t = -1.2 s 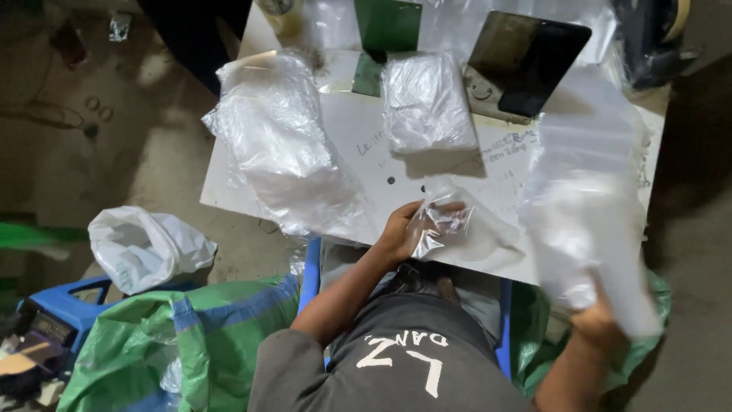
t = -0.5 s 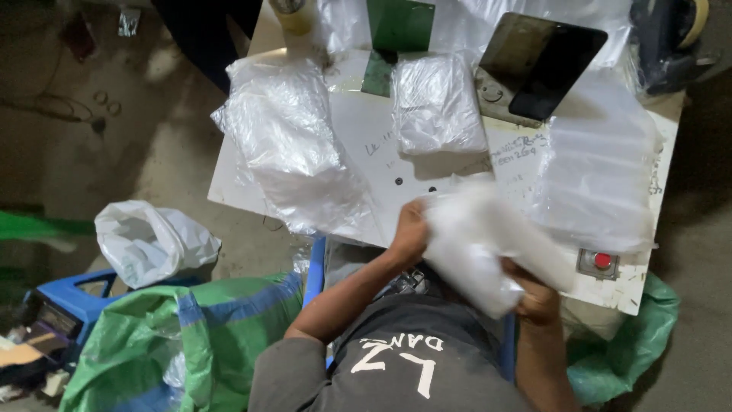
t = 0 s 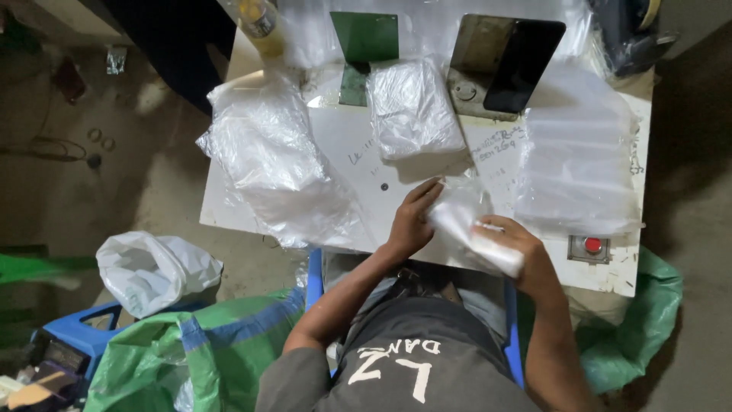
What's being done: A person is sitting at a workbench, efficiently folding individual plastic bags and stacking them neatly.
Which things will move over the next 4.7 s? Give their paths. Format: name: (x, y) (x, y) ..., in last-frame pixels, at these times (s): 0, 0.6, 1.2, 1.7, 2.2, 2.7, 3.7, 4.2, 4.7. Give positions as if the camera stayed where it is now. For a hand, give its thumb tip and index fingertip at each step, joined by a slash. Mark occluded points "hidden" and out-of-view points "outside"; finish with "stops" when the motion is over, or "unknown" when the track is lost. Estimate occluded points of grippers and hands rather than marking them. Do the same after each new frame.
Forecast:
folded bundle of white plastic bags: (475, 237) (457, 222) (431, 227) (439, 210) (427, 211) (427, 211) (427, 211) (427, 211) hidden
clear plastic bag: (460, 212) (446, 212) (445, 227) (463, 211) (446, 210) stops
stack of frosted plastic bags: (578, 158) (578, 158) (578, 158) (578, 158) (578, 158) (572, 166) (437, 328) (420, 281) (419, 215)
left hand: (439, 207)/(448, 190) (493, 261)/(493, 255) (423, 215)/(425, 185) (418, 206)/(423, 180) (402, 209)/(395, 185) (397, 221)/(387, 202) (404, 283)/(404, 270) (378, 240)/(421, 259) (399, 234)/(383, 206)
right hand: (476, 256)/(479, 230) (483, 226)/(489, 226) (446, 218)/(446, 202) (377, 228)/(374, 196) (523, 177)/(526, 168) (586, 142)/(602, 130) (437, 316)/(406, 310) (439, 289)/(452, 269) (443, 217)/(454, 200)

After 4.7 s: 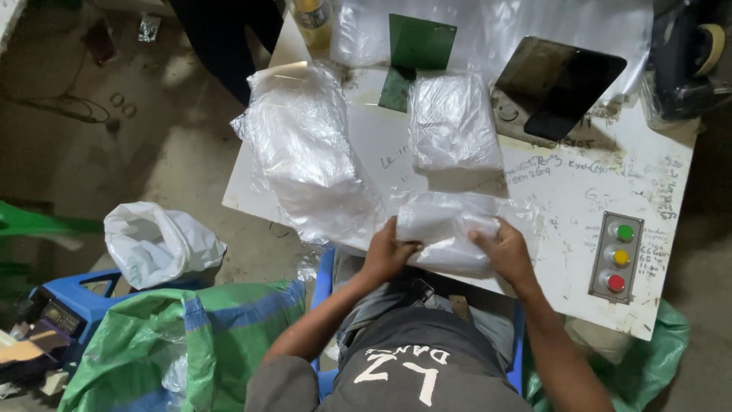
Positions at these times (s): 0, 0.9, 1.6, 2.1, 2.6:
stack of frosted plastic bags: (448, 232) (456, 233) (456, 244) (516, 256) (527, 276)
clear plastic bag: hidden hidden (353, 213) (457, 225) (465, 236)
left hand: (419, 247)/(406, 217) (438, 230)/(413, 196) (346, 202)/(336, 196) (434, 221)/(436, 225) (421, 226)/(447, 226)
right hand: (467, 237)/(479, 222) (495, 231)/(503, 212) (472, 282)/(463, 235) (533, 277)/(548, 256) (543, 326)/(545, 285)

